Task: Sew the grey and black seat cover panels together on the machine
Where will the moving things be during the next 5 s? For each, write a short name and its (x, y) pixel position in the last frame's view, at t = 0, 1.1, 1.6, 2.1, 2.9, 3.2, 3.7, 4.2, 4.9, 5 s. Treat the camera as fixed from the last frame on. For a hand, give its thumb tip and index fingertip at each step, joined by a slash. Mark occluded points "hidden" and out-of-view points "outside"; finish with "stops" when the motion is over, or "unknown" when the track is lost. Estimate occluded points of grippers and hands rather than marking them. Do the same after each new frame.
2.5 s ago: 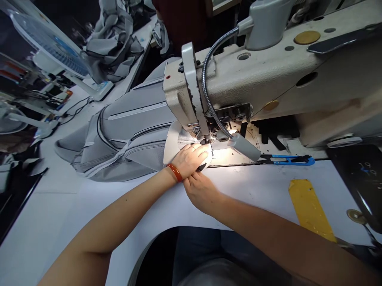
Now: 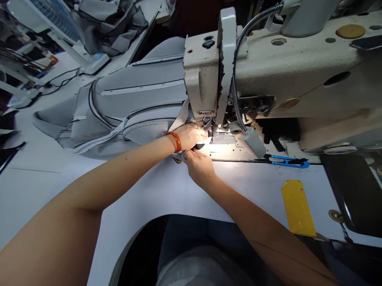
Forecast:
grey and black seat cover: (122, 110) (105, 119) (107, 130) (111, 143) (95, 170) (101, 160) (112, 160) (99, 173) (113, 140) (116, 134)
left hand: (196, 139)/(205, 140) (67, 162)/(96, 159) unknown
right hand: (187, 158)/(184, 159) (188, 157)/(192, 151) unknown

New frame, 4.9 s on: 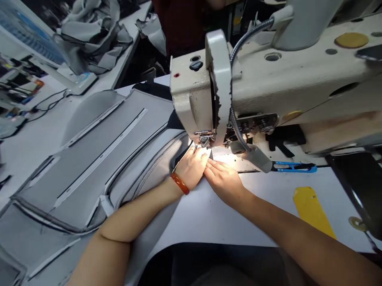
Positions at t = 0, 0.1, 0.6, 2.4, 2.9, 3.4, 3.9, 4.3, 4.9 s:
grey and black seat cover: (104, 171) (108, 164) (97, 175) hidden outside outside (69, 199) (45, 192) (75, 207)

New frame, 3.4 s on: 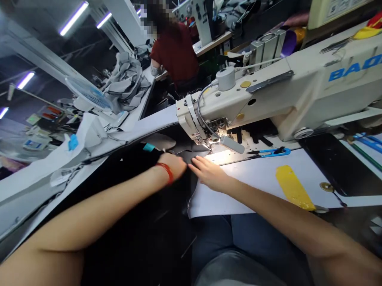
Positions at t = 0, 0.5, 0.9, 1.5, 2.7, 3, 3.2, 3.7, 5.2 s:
grey and black seat cover: (104, 183) (128, 178) (119, 173) (132, 180) (137, 177) (137, 181) (143, 178) (151, 182) (161, 195)
left hand: (191, 166)/(191, 167) (190, 153)/(189, 143) (203, 154)/(208, 149) (209, 158)/(210, 163) (208, 154)/(210, 156) (208, 152)/(210, 154) stops
right hand: (202, 169)/(194, 166) (202, 183)/(200, 182) (199, 181)/(199, 184) (214, 180)/(213, 184) (210, 170)/(207, 166) (207, 171)/(205, 171) (205, 172)/(202, 170) (208, 167)/(205, 171) (214, 161)/(213, 157)

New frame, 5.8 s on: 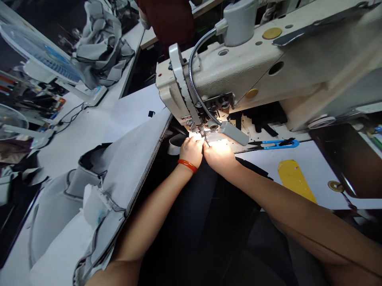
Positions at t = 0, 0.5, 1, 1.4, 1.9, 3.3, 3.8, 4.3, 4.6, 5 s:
grey and black seat cover: (143, 187) (151, 192) (140, 191) (147, 183) (139, 169) (144, 142) (145, 133) (145, 127) stops
left hand: (200, 144)/(202, 145) (200, 142)/(203, 140) (199, 152)/(202, 152) (201, 146)/(204, 143) (201, 144)/(203, 143) (199, 155)/(201, 157) (194, 147)/(202, 145) (196, 141)/(199, 144) (189, 153)/(199, 150) (185, 149)/(200, 151)
right hand: (209, 147)/(206, 144) (226, 126)/(226, 127) (210, 199)/(198, 191) (190, 226)/(177, 211) (163, 200)/(157, 193) unknown

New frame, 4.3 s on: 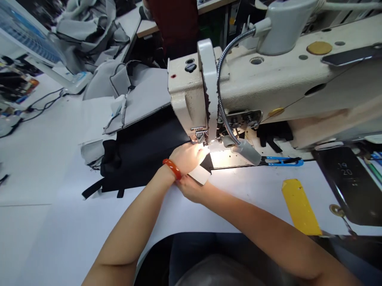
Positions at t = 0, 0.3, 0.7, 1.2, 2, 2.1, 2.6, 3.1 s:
grey and black seat cover: (140, 131) (143, 129) (143, 131) (143, 124) (147, 119) (146, 117) stops
left hand: (197, 151)/(200, 154) (188, 163)/(199, 161) (183, 158)/(200, 162) (189, 163)/(203, 160) (188, 148)/(200, 147) (188, 147)/(200, 146) (188, 148)/(200, 148) (140, 124)/(141, 101)
right hand: (173, 185)/(169, 177) (202, 183)/(196, 182) (212, 175)/(207, 179) (214, 170)/(209, 175) (215, 159)/(205, 158) (214, 159)/(204, 156) (215, 161)/(204, 160) (208, 163)/(202, 153)

